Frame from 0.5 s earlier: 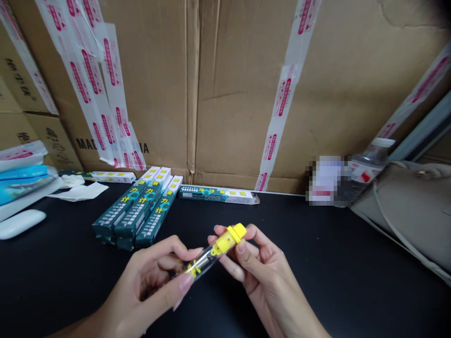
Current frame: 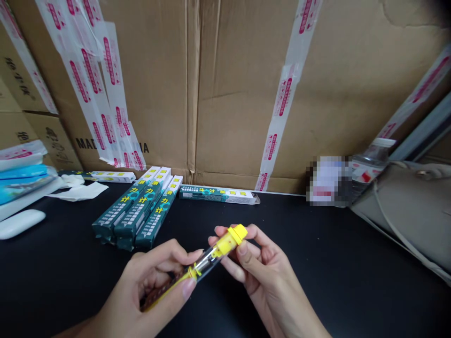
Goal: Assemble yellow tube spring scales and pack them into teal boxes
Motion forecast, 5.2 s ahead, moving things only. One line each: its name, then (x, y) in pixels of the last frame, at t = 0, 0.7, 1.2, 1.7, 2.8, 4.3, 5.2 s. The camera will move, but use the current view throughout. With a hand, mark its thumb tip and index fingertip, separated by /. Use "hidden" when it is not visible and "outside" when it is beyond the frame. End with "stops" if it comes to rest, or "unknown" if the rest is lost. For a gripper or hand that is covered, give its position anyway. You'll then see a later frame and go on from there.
left hand: (199, 275)/(193, 274) (198, 274)/(192, 280) (197, 276)/(193, 278) (197, 275)/(194, 280) (199, 281)/(193, 280) (199, 278)/(193, 286) (195, 275)/(196, 270)
right hand: (237, 239)/(237, 235) (236, 240)/(233, 229) (237, 241)/(230, 222) (236, 241)/(237, 236) (235, 241)/(234, 231) (237, 241)/(234, 228) (237, 237)/(232, 217)

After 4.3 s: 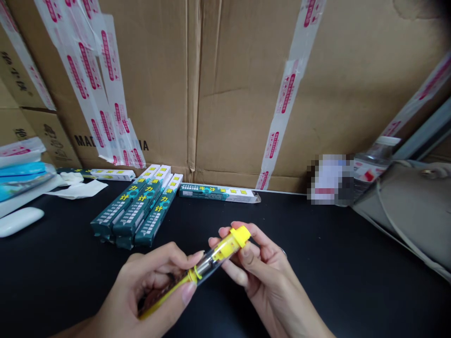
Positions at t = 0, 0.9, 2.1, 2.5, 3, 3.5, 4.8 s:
yellow tube spring scale: (192, 274) (192, 272) (199, 261) (195, 252) (184, 257) (186, 258) (182, 266)
metal wire handle loop: hidden hidden hidden (275, 259) (263, 258) (239, 259) (228, 265)
left hand: (199, 278)/(193, 286) (195, 274)/(196, 270) (212, 258)/(209, 247) (226, 244)/(224, 242) (220, 252)/(219, 245) (224, 257)/(221, 246) (213, 261)/(210, 266)
right hand: (238, 240)/(235, 227) (239, 236)/(233, 216) (233, 231)/(227, 218) (260, 229)/(257, 225) (261, 240)/(261, 250) (254, 246)/(232, 246) (238, 258)/(236, 288)

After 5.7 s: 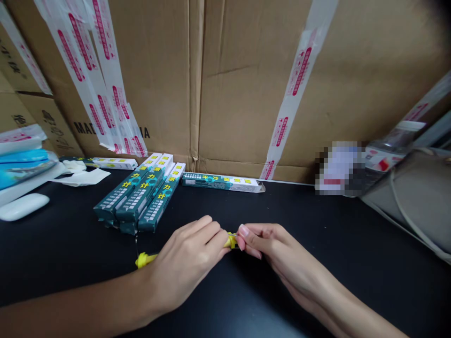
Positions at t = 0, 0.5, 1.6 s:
left hand: (230, 242)/(223, 253) (224, 244)/(218, 248) (206, 240)/(212, 249)
right hand: (235, 223)/(246, 253) (233, 224)/(240, 253) (248, 227)/(234, 239)

